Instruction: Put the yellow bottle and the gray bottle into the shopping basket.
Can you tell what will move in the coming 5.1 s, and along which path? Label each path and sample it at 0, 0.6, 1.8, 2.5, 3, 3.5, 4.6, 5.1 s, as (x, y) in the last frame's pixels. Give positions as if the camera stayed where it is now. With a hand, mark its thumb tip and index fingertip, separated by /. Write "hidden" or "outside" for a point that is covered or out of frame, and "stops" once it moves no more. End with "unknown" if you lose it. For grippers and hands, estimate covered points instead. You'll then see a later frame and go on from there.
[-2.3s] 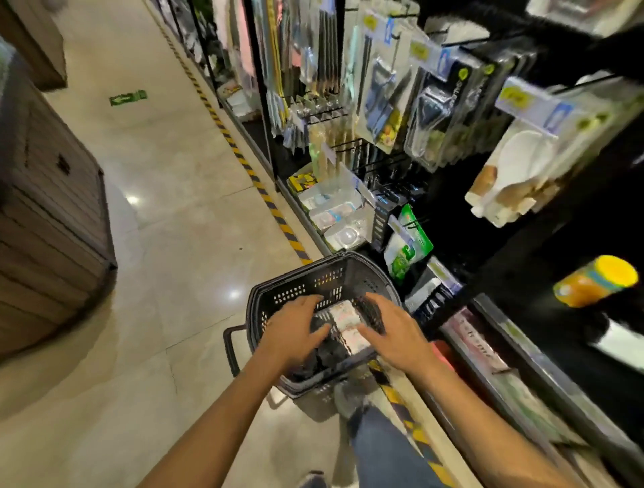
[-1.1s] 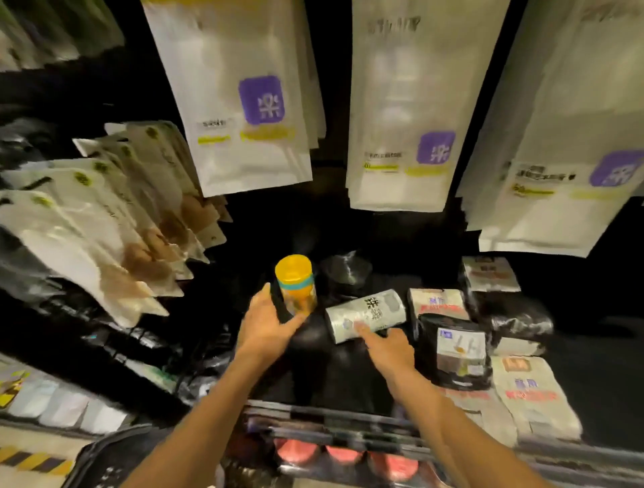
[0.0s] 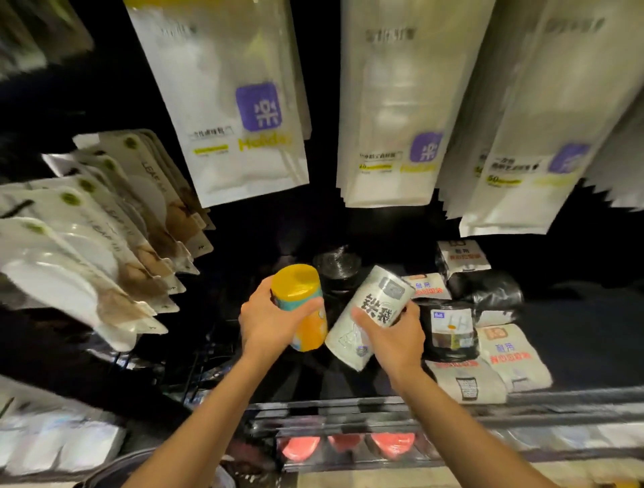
yellow bottle: (300, 307) (606, 456) outside outside outside outside outside outside
gray bottle: (369, 317) outside hidden outside outside outside outside outside
left hand: (319, 298)/(286, 275) outside/(611, 364) unknown
right hand: (352, 311)/(386, 301) outside unknown

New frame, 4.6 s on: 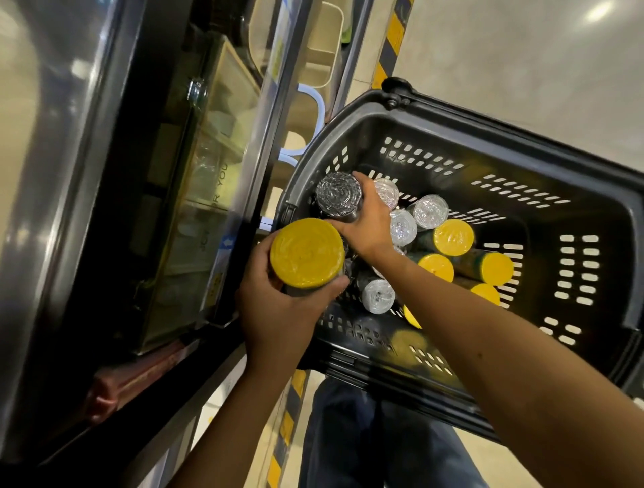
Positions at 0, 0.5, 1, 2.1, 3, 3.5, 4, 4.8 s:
yellow bottle: (307, 257) (387, 250) (602, 234) (520, 231) (502, 235) (508, 239) (522, 245) (522, 245)
left hand: (350, 283)/(298, 235) (429, 289)/(373, 215) (618, 275)/(606, 198) (535, 248)/(509, 213) (520, 251)/(483, 222) (517, 251)/(496, 223) outside unknown
right hand: (320, 222)/(353, 176) (495, 248)/(513, 213) outside (619, 273)/outside (611, 276)/outside (611, 277)/outside outside unknown

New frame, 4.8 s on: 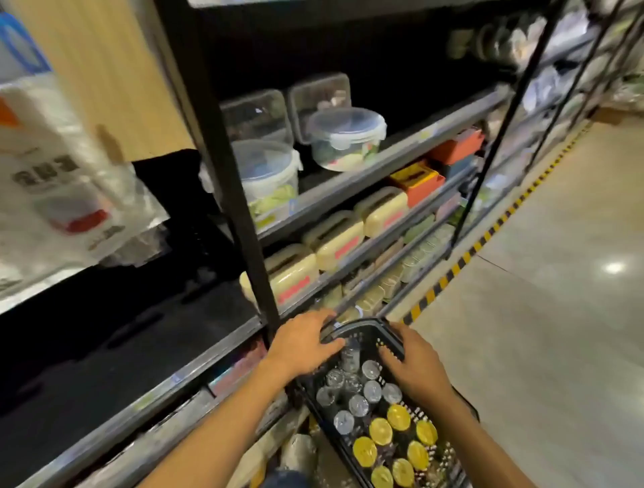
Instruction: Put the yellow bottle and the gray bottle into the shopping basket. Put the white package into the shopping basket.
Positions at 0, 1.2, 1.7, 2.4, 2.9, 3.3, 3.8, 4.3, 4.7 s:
left hand: (346, 335)/(338, 308) outside outside outside outside unknown
right hand: (377, 343)/(387, 318) outside outside outside outside unknown

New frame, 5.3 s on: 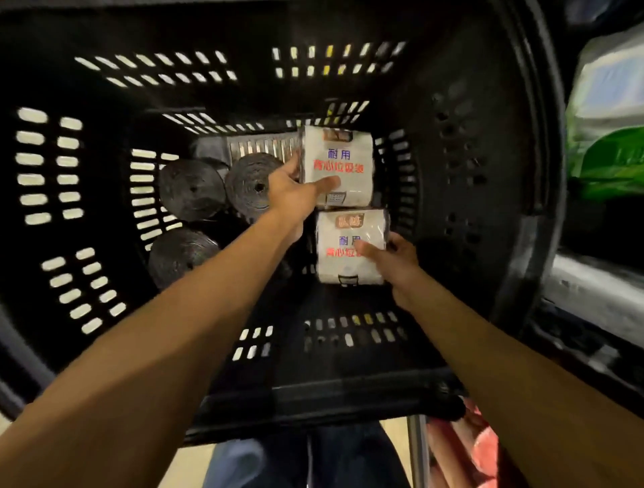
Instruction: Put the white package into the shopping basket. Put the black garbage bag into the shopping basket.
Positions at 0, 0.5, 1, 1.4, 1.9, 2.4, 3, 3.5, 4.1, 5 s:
left hand: (336, 187)/(321, 164) (341, 194)/(320, 174) (341, 196)/(317, 171) (298, 233)/(280, 192) unknown
right hand: (353, 242)/(365, 235) (354, 239)/(366, 225) (353, 239)/(375, 226) (377, 229)/(393, 200) unknown

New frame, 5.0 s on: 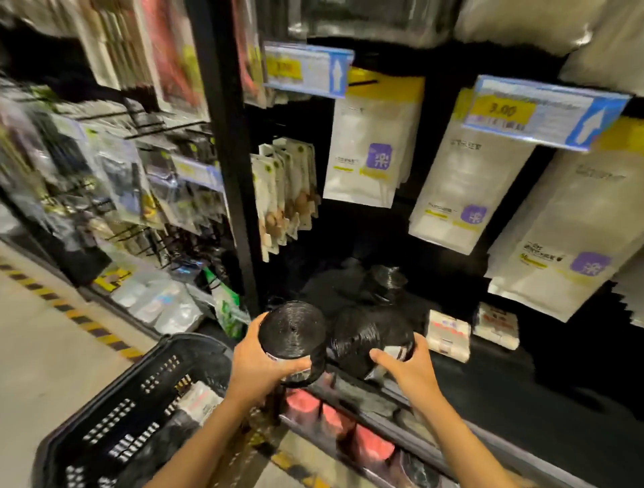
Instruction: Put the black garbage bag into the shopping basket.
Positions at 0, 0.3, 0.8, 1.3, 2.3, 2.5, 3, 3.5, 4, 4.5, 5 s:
black garbage bag roll: (293, 340) (140, 370) (25, 412) (73, 433) (126, 457) (129, 464) (126, 464) (123, 457) (123, 457) hidden hidden
black garbage bag roll: (371, 342) (240, 349) (136, 355) (153, 404) (184, 452) stops
left hand: (313, 364)/(278, 314) (152, 391)/(110, 347) (50, 414)/outside (99, 421)/(43, 444) (147, 455)/(104, 471) (150, 462)/(102, 476) (146, 463)/(101, 477) (118, 457)/(92, 463) (92, 401)/(70, 399) (132, 376)/(127, 347) (299, 350)/(301, 312)
right hand: (370, 353)/(397, 334) (248, 364)/(274, 343) (144, 358)/(174, 337) (159, 393)/(180, 390) (188, 454)/(191, 437) (187, 452)/(188, 433) (188, 454)/(188, 435) (158, 422)/(160, 408) (129, 369)/(131, 350) (167, 365)/(182, 334) (341, 353)/(362, 329)

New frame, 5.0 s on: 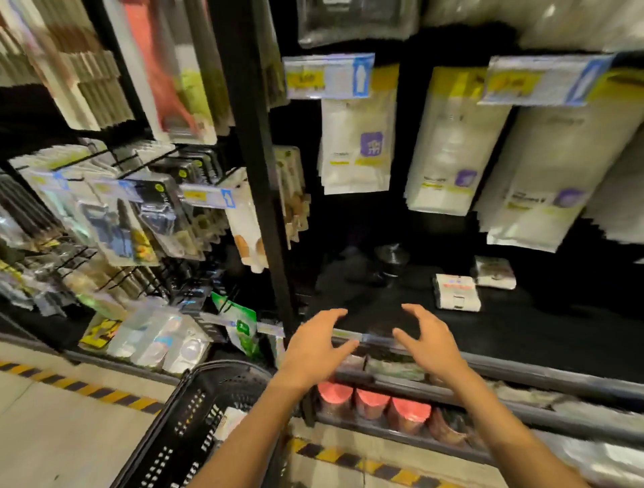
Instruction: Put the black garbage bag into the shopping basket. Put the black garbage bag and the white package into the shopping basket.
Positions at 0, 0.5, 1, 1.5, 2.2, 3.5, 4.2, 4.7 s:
black garbage bag roll: (391, 261) (391, 261) (391, 260) (391, 261) (354, 298) (115, 433) (183, 452) (204, 450)
white package: (457, 292) (457, 292) (454, 293) (452, 296) (423, 319) (221, 378) (260, 426) (262, 437)
left hand: (357, 337)/(346, 303) (409, 275)/(393, 254) (403, 276)/(376, 250) (402, 275)/(377, 253) (371, 318)/(331, 284) (146, 427)/(88, 455) (201, 449)/(162, 472) (220, 450)/(189, 463)
right hand: (392, 329)/(401, 303) (466, 291)/(473, 282) (446, 286)/(470, 291) (443, 288)/(465, 286) (421, 319)/(437, 302) (210, 378)/(217, 356) (249, 426)/(253, 408) (255, 440)/(254, 421)

